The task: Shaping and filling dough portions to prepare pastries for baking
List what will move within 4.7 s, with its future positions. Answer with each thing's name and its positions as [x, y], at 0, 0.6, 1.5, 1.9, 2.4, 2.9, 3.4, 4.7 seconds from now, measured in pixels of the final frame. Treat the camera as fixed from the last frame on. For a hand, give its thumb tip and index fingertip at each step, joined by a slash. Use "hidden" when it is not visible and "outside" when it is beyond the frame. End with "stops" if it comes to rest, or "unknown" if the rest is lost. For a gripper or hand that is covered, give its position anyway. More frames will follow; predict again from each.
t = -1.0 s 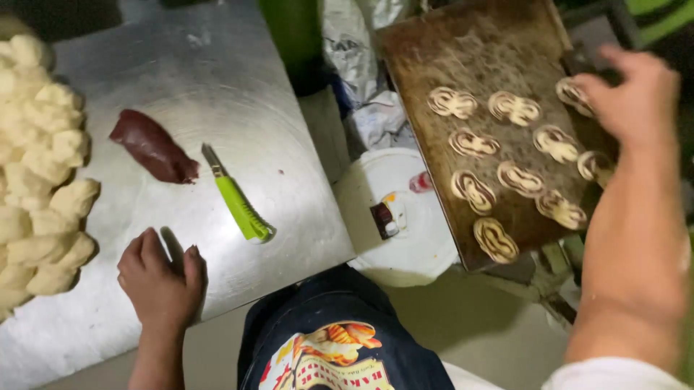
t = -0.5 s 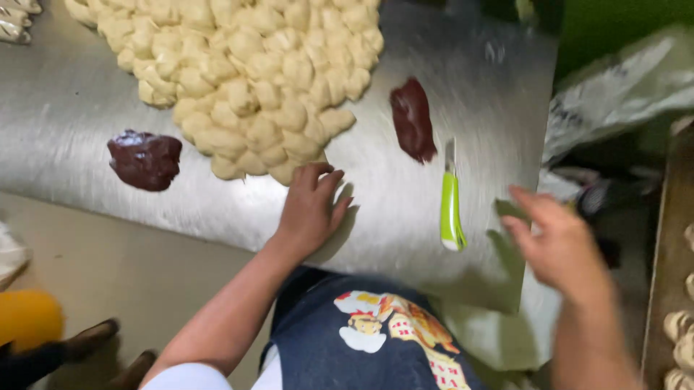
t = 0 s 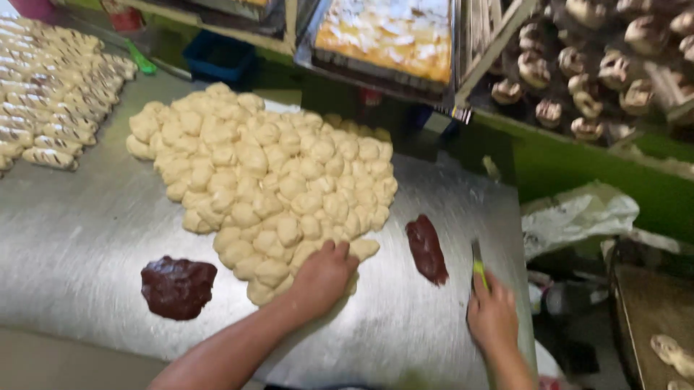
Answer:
green utility knife: [479, 275] [472, 234] stops
pale dough portion: [345, 284] [389, 360] [403, 363] [400, 371] [402, 362] [405, 361] hidden [403, 378]
left hand: [345, 274]/[346, 272] [387, 367]/[388, 353] [385, 368]/[392, 326] [399, 363]/[394, 356] outside/[407, 363] outside [394, 383]/[405, 376] outside/[385, 358]
right hand: [476, 298]/[475, 272] [422, 273]/[434, 250] outside/[403, 361] outside/[402, 353] outside/[412, 368] [416, 376]/[434, 339] [360, 344]/[380, 327] [408, 384]/[418, 366]

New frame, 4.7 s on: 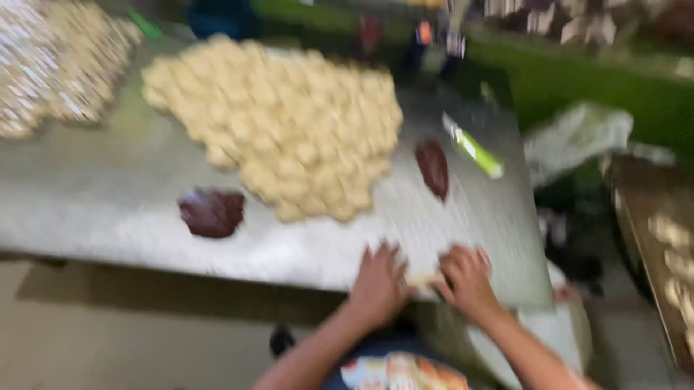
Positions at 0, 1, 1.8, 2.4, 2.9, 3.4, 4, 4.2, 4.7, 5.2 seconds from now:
green utility knife: [474, 149] [445, 275] [457, 267] [490, 225] [490, 225] [497, 207] [466, 131] [466, 131] [466, 131] hidden
pale dough portion: [423, 281] [412, 249] [560, 225] [689, 205] hidden hidden hidden hidden hidden hidden
pale dough portion: [359, 199] [359, 199] [359, 199] [359, 199] [359, 199] [359, 199] [332, 191] [438, 264] [416, 243] [419, 237]
left hand: [414, 290]/[405, 264] [414, 235]/[404, 235] [405, 262]/[411, 256] [551, 268]/[536, 201] [360, 235]/[358, 215] [387, 237]/[374, 212] [349, 195]/[341, 197] [411, 249]/[419, 250] [441, 300]/[429, 265] [386, 230]/[389, 200]
right hand: [428, 285]/[436, 270] [446, 291]/[449, 250] [459, 281]/[456, 243] [670, 215]/outside [573, 212]/[570, 201] [493, 224]/[497, 209] [409, 187]/[425, 150] [410, 187]/[427, 159] [429, 195]/[434, 188] [434, 248]/[444, 220]

